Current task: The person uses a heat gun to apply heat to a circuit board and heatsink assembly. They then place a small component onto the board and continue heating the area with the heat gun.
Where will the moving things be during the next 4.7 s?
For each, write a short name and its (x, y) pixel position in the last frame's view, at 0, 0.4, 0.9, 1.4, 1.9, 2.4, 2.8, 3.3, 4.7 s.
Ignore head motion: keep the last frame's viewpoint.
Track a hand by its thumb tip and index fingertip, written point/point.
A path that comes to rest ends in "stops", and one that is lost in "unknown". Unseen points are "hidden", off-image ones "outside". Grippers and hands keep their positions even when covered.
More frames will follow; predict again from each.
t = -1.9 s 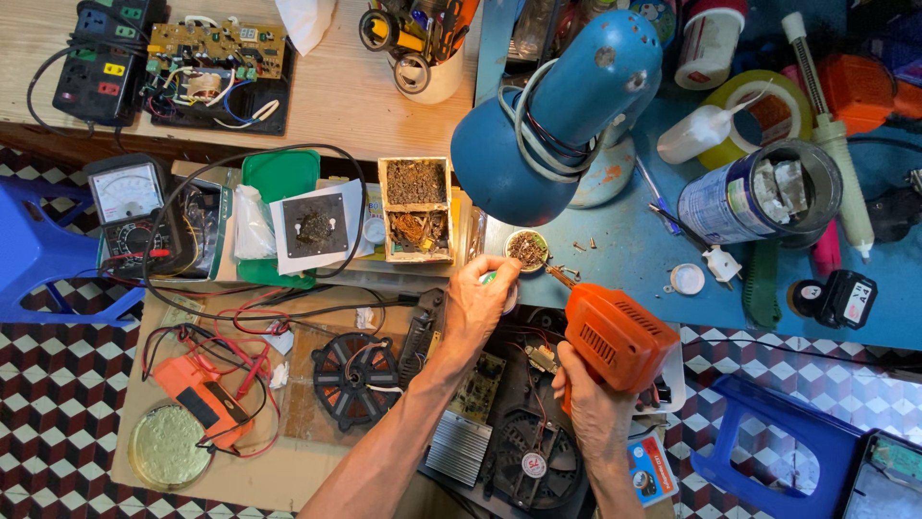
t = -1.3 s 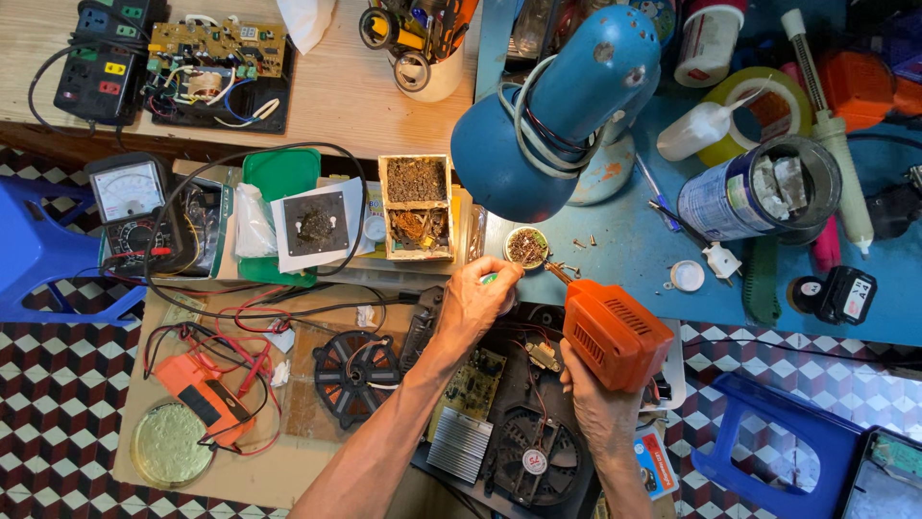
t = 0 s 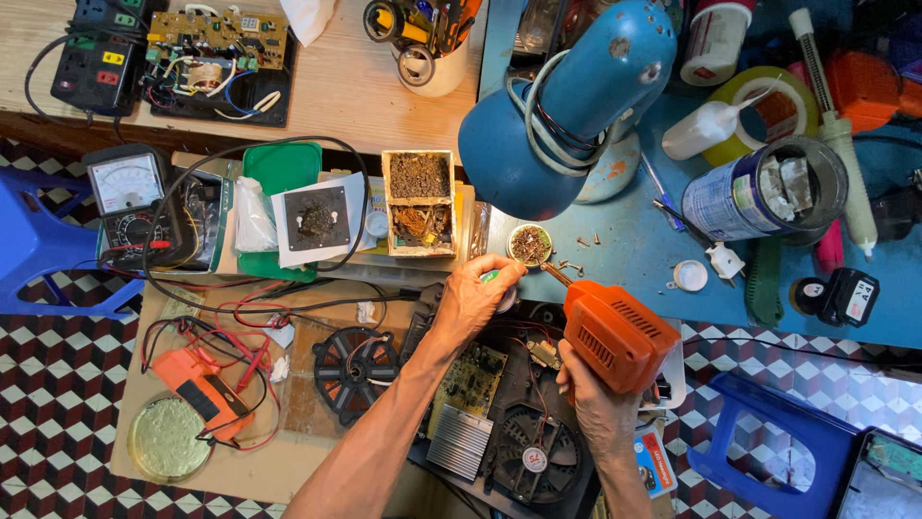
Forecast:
solder wire spool with green label: (497, 284) (496, 283) (494, 283) (497, 281) (497, 281) (496, 280) (495, 280) (473, 249) (485, 270)
left hand: (521, 267)/(522, 277) (518, 268)/(520, 277) (518, 267)/(520, 276) (517, 267)/(518, 276) (516, 267)/(514, 277) (515, 267)/(516, 277) (514, 268)/(515, 279) (506, 240)/(497, 233) (505, 247)/(501, 258)

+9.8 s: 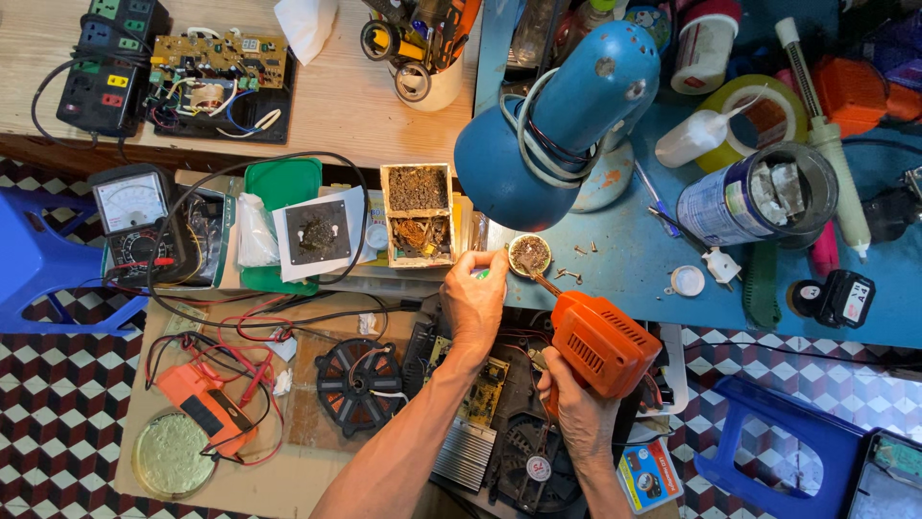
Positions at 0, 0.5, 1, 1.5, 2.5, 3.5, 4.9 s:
orange soldering gun: (604, 345) (608, 345) (600, 340) (599, 341) (614, 347) (727, 430) (549, 512)
solder wire spool with green label: (483, 275) (481, 279) (481, 279) (480, 278) (484, 280) hidden (404, 425)
left hand: (504, 251)/(498, 265) (499, 250)/(498, 259) (501, 250)/(499, 261) (502, 250)/(502, 261) (499, 249)/(499, 258) (629, 244)/(615, 241) (417, 420)/(422, 408)
right hand: (549, 357)/(554, 352) (553, 356)/(555, 354) (547, 351)/(551, 347) (547, 353)/(552, 347) (557, 357)/(560, 344) (654, 413)/(660, 399) (489, 516)/(505, 492)

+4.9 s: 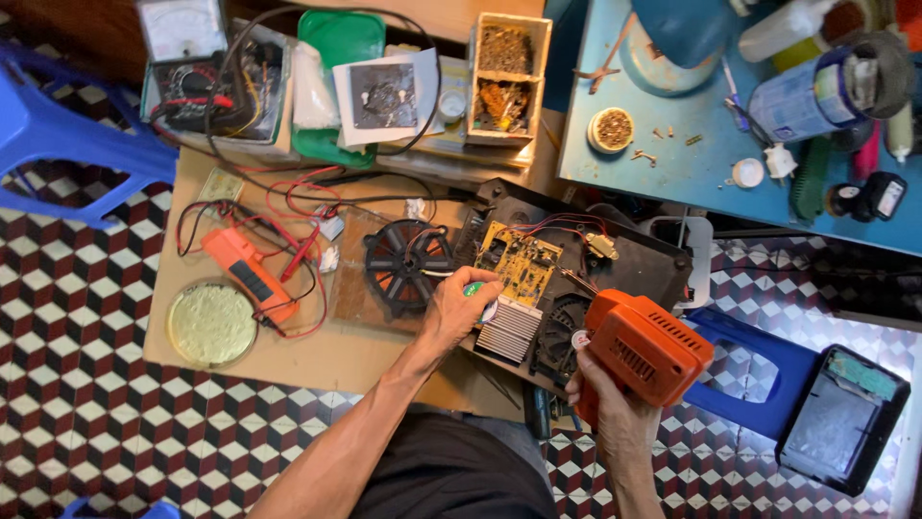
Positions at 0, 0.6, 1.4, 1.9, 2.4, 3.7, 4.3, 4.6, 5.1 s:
orange soldering gun: (644, 347) (711, 208) (707, 188) (707, 191) (699, 196) (692, 192) (839, 276) (862, 294) (820, 292)
solder wire spool with green label: (478, 296) (567, 140) (575, 132) (574, 132) (571, 128) (526, 202) (716, 168) (742, 177) (750, 178)
left hand: (497, 286)/(492, 283) (587, 138)/(575, 136) (596, 127)/(589, 124) (594, 129)/(587, 125) (597, 120)/(586, 118) (560, 206)/(533, 199) (718, 193)/(725, 139) (748, 201)/(744, 159) (681, 268)/(674, 228)
right hand: (585, 356)/(593, 340) (654, 217)/(654, 214) (654, 200)/(651, 202) (654, 203)/(650, 202) (648, 204)/(647, 202) (642, 206)/(638, 201) (773, 261)/(768, 253) (793, 277)/(788, 269) (760, 284)/(755, 277)

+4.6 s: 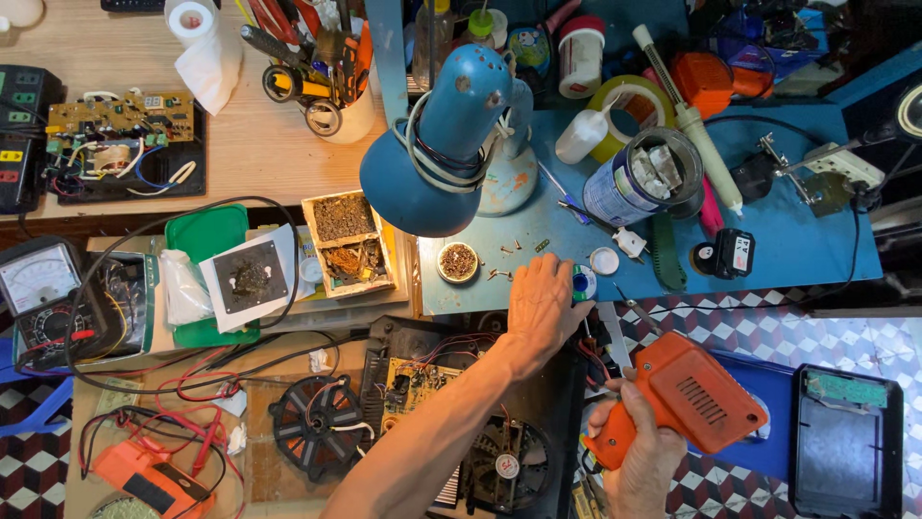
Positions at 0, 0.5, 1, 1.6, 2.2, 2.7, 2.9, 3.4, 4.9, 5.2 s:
orange soldering gun: (694, 394) (650, 403) (580, 508) outside (523, 471) (522, 463) (521, 459) (522, 447) (524, 454) (521, 444)
solder wire spool with green label: (579, 284) (593, 270) stops
left hand: (589, 307)/(571, 271) (530, 395)/(513, 357) (367, 491)/(367, 488) (422, 446)/(405, 423) (373, 500)/(371, 487) (414, 479)/(405, 468) (412, 478)/(405, 470) (419, 478)/(396, 464) (428, 451)/(424, 446) (423, 445)/(419, 438)
right hand: (629, 387)/(633, 373) (598, 402)/(600, 390) outside/(533, 492) outside (490, 510)/(496, 492) (493, 503)/(494, 489) (493, 501)/(495, 485) (492, 490)/(491, 483) (497, 496)/(501, 485) (498, 487)/(503, 471)

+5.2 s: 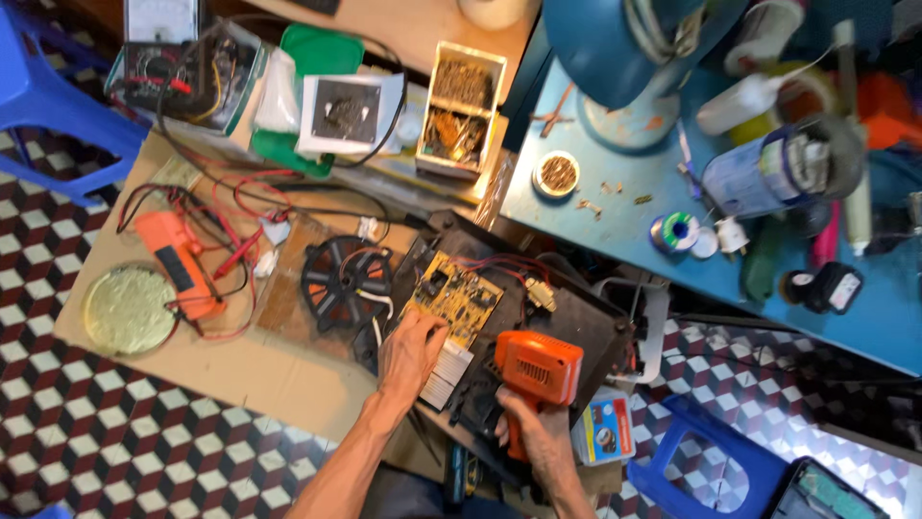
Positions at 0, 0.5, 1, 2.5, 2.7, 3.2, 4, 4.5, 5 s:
orange soldering gun: (537, 368) (549, 362) (630, 407) (578, 379) (568, 377) (555, 370) (552, 363) stops
left hand: (444, 330)/(441, 324) (452, 326)/(449, 322) (671, 256)/(653, 258) (452, 362)/(451, 359) stops
right hand: (502, 395)/(508, 387) (515, 392)/(524, 374) (590, 408)/(614, 396) (535, 400)/(537, 395) (528, 399)/(531, 396) (517, 393)/(525, 384) stops

